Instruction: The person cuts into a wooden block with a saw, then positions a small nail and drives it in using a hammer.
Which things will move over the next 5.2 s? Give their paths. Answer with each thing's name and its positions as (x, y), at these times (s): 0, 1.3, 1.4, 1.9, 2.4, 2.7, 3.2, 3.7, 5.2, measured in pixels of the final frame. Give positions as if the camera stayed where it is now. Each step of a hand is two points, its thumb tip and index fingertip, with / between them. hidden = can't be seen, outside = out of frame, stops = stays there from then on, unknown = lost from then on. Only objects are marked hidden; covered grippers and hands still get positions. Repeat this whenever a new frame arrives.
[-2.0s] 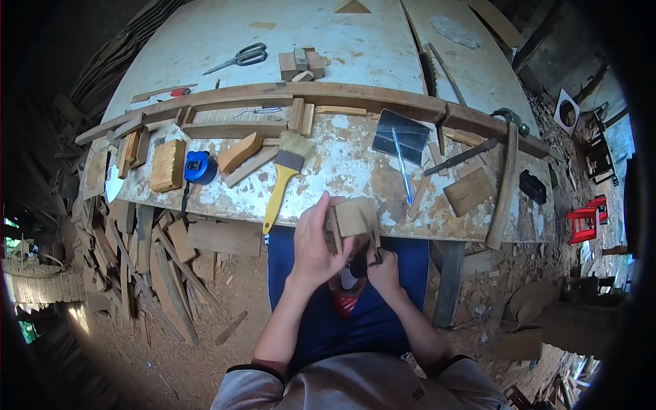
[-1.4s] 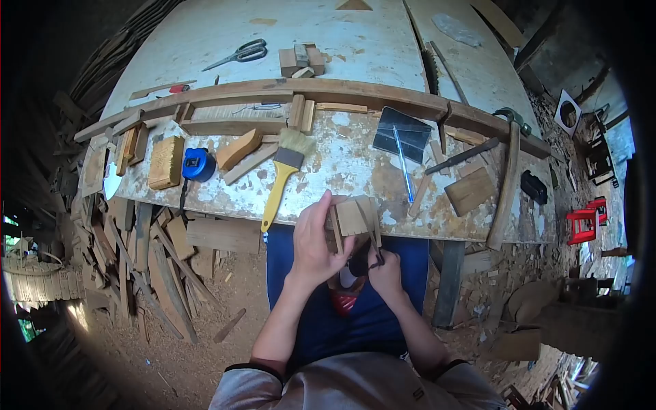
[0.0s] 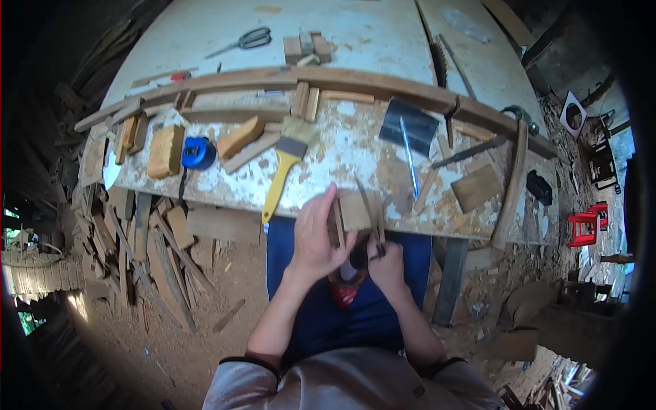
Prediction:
narrow hand saw with dark wrapped handle: (371, 219) (370, 227) (370, 225) (374, 219) (358, 201) (357, 215) (355, 221) (356, 202) (367, 197)
pale wooden block with thin side strips: (355, 213) (355, 213) (355, 213) (355, 209) (346, 198) (346, 204) (340, 201) (342, 203) (345, 206)
left hand: (351, 225)/(328, 179) (350, 229)/(338, 182) (350, 228)/(339, 183) (351, 228)/(338, 180) (347, 219)/(327, 173) (345, 222)/(326, 178) (336, 217)/(314, 174) (336, 222)/(320, 178) (338, 222)/(322, 179)
right hand: (370, 237)/(372, 247) (367, 241)/(369, 253) (365, 242)/(366, 254) (351, 256)/(358, 270) (351, 247)/(355, 263) (366, 249)/(368, 261) (361, 253)/(361, 260) (359, 239)/(358, 250) (363, 232)/(365, 244)

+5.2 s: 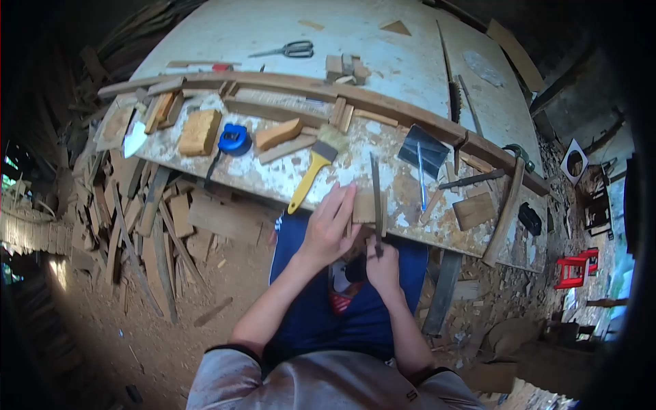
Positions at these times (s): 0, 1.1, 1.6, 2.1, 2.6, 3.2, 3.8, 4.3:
narrow hand saw with dark wrapped handle: (377, 209) (376, 207) (378, 202) (418, 232) (462, 205) stops
pale wooden block with thin side strips: (364, 208) (365, 208) (366, 207) (365, 191) (365, 185) stops
left hand: (356, 221)/(354, 179) (357, 222)/(356, 182) (357, 224)/(354, 183) (367, 211)/(345, 163) (322, 252)/(324, 236) (418, 321)/(424, 278) (365, 299)/(363, 271) (310, 312)/(306, 293)
right hand: (371, 238)/(370, 251) (370, 241)/(369, 255) (369, 240)/(369, 249) (395, 288)/(393, 289) (492, 257)/(502, 244) (455, 276)/(425, 240) (447, 325)/(467, 306) (440, 309)/(458, 291)

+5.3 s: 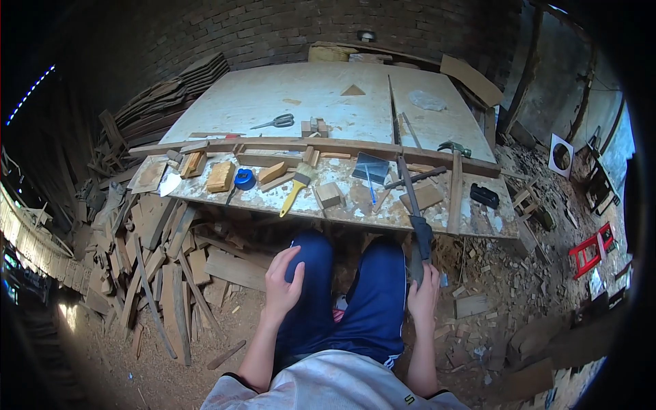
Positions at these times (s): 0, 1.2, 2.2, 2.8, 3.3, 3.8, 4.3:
claw hammer with wooden handle: (456, 187) (456, 187) (435, 173) (384, 187) stops
left hand: (300, 264)/(298, 248) (297, 221)/(292, 202) (330, 202)/(322, 176) (333, 162)/(324, 164) (339, 167)/(336, 167) (340, 170)/(337, 170) (340, 160)/(339, 160)

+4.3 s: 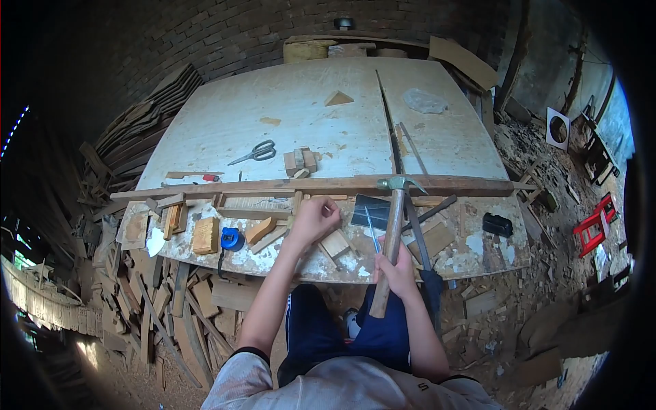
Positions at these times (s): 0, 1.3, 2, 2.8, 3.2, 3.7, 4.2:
claw hammer with wooden handle: (391, 246) (389, 242) (380, 260) (354, 282) (350, 281) (353, 283) (359, 276)
small metal nail: (333, 210) (336, 242) stops
left hand: (336, 213)/(334, 211) (332, 244)/(334, 239) (331, 245)/(326, 228) (330, 246)/(324, 226) (330, 247)/(323, 226) (331, 246)/(323, 226) (343, 263)/(309, 216)
right hand: (378, 256)/(380, 240) (378, 256)/(379, 240) (373, 279)/(374, 250) (355, 299)/(358, 269) (351, 303)/(354, 271) (352, 304)/(355, 272) (359, 307)/(362, 268)

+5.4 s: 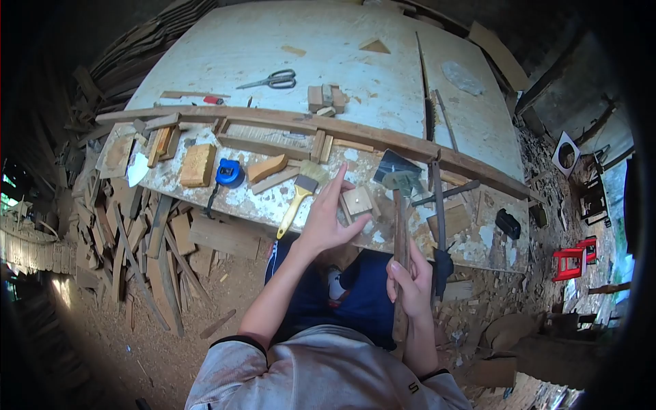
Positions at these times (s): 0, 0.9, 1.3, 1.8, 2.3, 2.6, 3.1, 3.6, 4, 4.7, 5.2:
claw hammer with wooden handle: (402, 254) (384, 264) (384, 255) (389, 228) (389, 223) stops
left hand: (364, 215)/(346, 162) (358, 189)/(364, 164) (366, 192)/(373, 165) (373, 198)/(367, 175) (370, 194)/(363, 181) (365, 193)/(359, 184) (370, 195)/(347, 184) (361, 193)/(340, 177) (364, 194)/(345, 181) (376, 211)/(377, 187) (371, 202)/(373, 197)
right hand: (391, 263)/(398, 230) (377, 272)/(382, 246) (375, 261)/(385, 234) (377, 227)/(391, 201) (374, 220)/(390, 197) stops

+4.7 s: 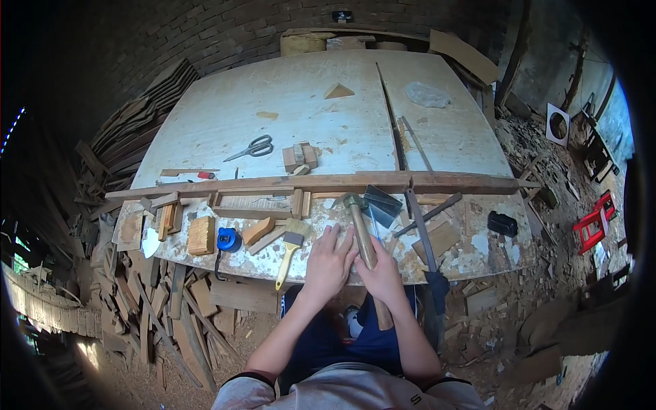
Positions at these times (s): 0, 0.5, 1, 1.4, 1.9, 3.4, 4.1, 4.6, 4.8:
small metal nail: hidden (342, 245) (316, 229) (315, 228) hidden (340, 244) stops
left hand: (354, 251)/(351, 229) (345, 244)/(348, 239) (320, 232)/(323, 244) (318, 232)/(317, 232) (331, 231)/(326, 229) (337, 245)/(337, 241) stops

